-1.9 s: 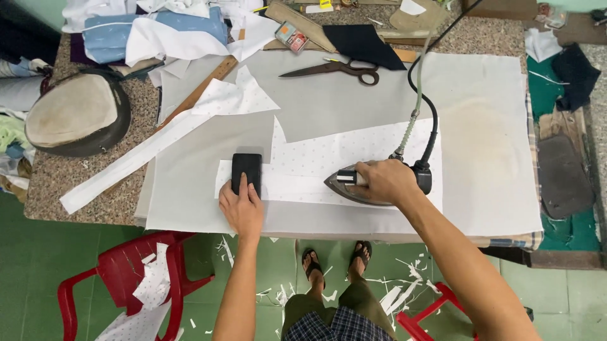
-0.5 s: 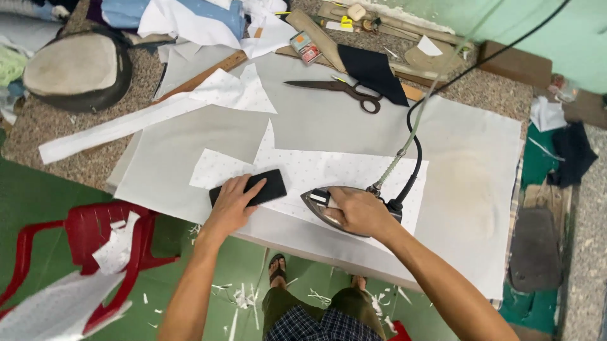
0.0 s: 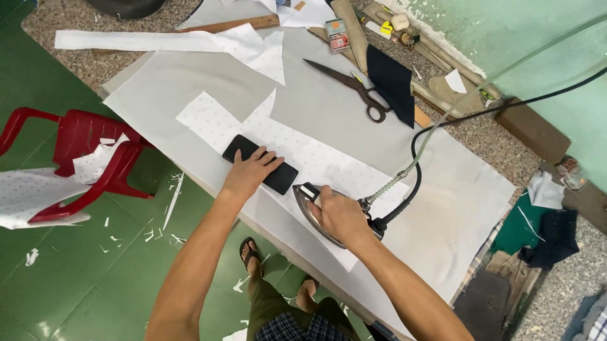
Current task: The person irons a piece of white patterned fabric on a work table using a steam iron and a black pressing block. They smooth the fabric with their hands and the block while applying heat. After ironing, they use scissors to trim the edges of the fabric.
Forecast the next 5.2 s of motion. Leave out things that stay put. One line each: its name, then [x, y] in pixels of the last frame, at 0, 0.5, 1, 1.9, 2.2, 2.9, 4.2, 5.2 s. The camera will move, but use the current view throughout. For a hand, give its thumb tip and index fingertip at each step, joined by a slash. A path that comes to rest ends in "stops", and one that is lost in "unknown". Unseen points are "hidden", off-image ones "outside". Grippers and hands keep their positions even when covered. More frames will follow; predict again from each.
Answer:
steam iron: [334, 214] [350, 226] [347, 223] [344, 224] [343, 222] [293, 179] [240, 138] [247, 140]
black pressing block: [260, 164] [272, 174] [203, 120] [271, 169] [266, 163] [176, 92] [168, 99] [312, 201]
left hand: [249, 182]/[281, 160] [259, 186]/[291, 170] [196, 136]/[223, 114] [262, 181]/[292, 167] [254, 173]/[285, 160] [185, 107]/[173, 83] [187, 109]/[172, 83] [306, 212]/[330, 203]
right hand: [312, 206]/[326, 206] [326, 219]/[340, 216] [323, 222]/[341, 217] [321, 224]/[338, 216] [318, 220]/[336, 215] [273, 178]/[289, 167] [221, 134]/[232, 119] [223, 135]/[245, 131]

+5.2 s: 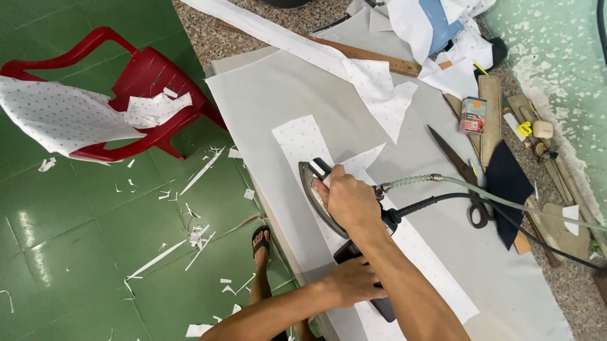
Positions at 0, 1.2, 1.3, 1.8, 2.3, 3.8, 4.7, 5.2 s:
steam iron: [340, 197] [329, 193] [329, 193] [326, 179] [323, 173] [380, 253] [404, 312] [406, 305]
black pressing block: [368, 279] [364, 272] [364, 273] [366, 274] [364, 274] [315, 152] [312, 181] [312, 174]
left hand: [356, 287]/[389, 294] [363, 300]/[391, 286] [363, 300]/[389, 287] [366, 298]/[388, 288] [365, 290]/[377, 292] [316, 172]/[328, 152] [295, 193]/[331, 180] [294, 188]/[329, 173]
right hand: [317, 181]/[340, 185] [307, 175]/[331, 177] [307, 176]/[331, 178] [303, 165]/[326, 167] [299, 159]/[323, 160] [337, 244]/[357, 243] [368, 288]/[385, 292] [370, 274]/[384, 281]

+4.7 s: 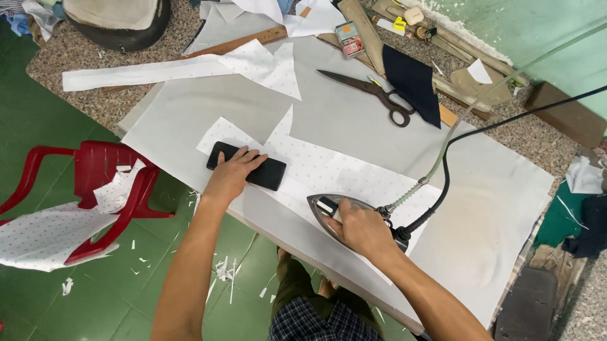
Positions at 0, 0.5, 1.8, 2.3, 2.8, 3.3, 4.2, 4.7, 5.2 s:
steam iron: [353, 221] [351, 215] [571, 330] [543, 305] stops
black pressing block: [247, 166] [242, 161] [459, 241] [460, 241] [484, 214] stops
large dark tailor's scissors: [374, 93] [374, 93] [374, 93] [374, 93] [369, 96] [387, 137] [454, 298] [438, 296] [419, 285]
left hand: [244, 184]/[265, 157] [240, 180]/[261, 152] [464, 261]/[473, 235] [320, 215]/[316, 187] [255, 175]/[241, 149] [256, 173]/[241, 149] [408, 295]/[387, 276] [402, 295]/[386, 275] [401, 298]/[389, 278]
right hand: [327, 221]/[346, 217] [323, 209]/[340, 208] [526, 331]/[571, 330] [432, 241]/[457, 226] [395, 126]/[394, 103] [381, 165]/[397, 147] [486, 323]/[477, 326] [466, 321]/[456, 320] [445, 308]/[432, 305]

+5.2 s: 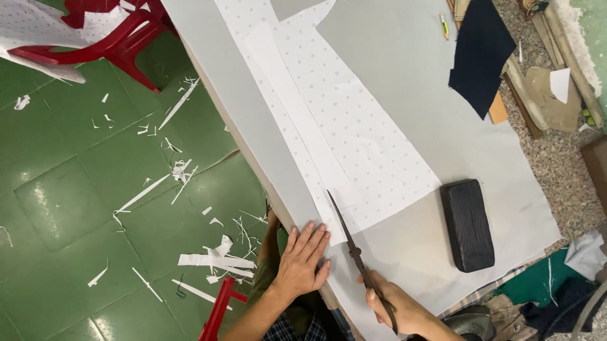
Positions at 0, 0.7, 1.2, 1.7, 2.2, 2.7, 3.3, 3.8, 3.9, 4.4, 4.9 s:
large dark tailor's scissors: [356, 254] [352, 241] [339, 219] [333, 203] [324, 186] [319, 167] [317, 156] [299, 124] [299, 124] [289, 105] [284, 96]
left hand: [329, 259]/[329, 233] [320, 227]/[312, 192] [314, 220]/[313, 189] [312, 219]/[312, 189] [311, 219]/[311, 190] [300, 180]/[294, 147] [299, 180]/[296, 149] [297, 177]/[296, 149] stops
right hand: [369, 288]/[355, 284] [369, 275]/[355, 278] [354, 255]/[344, 258] [348, 238]/[339, 246] [338, 225]/[336, 235] [336, 202]/[330, 214] [337, 193]/[329, 207] [319, 162]/[318, 181] [318, 163]/[319, 181] [311, 141]/[307, 160] [305, 134]/[306, 154]

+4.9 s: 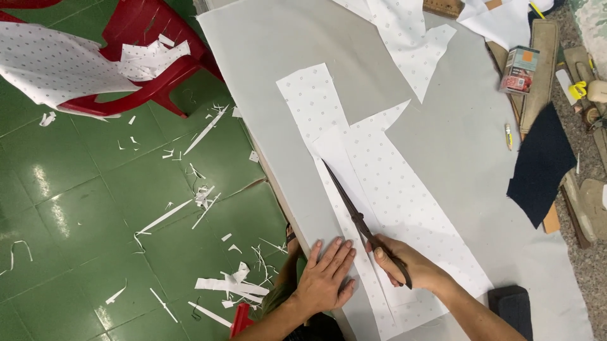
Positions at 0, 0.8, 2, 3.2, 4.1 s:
large dark tailor's scissors: [359, 219] [343, 192] [403, 243] [281, 148] [309, 315]
narrow white fabric offcut: hidden hidden [273, 52] [254, 23] [253, 39]
left hand: [355, 279]/[355, 250] [353, 279]/[354, 249] [246, 30]/outside [277, 112]/[292, 97] [279, 122]/[297, 100]
right hand: [372, 249]/[365, 255] [355, 218]/[346, 227] [399, 275]/[372, 264] [251, 156]/[239, 162] [282, 333]/[271, 308]

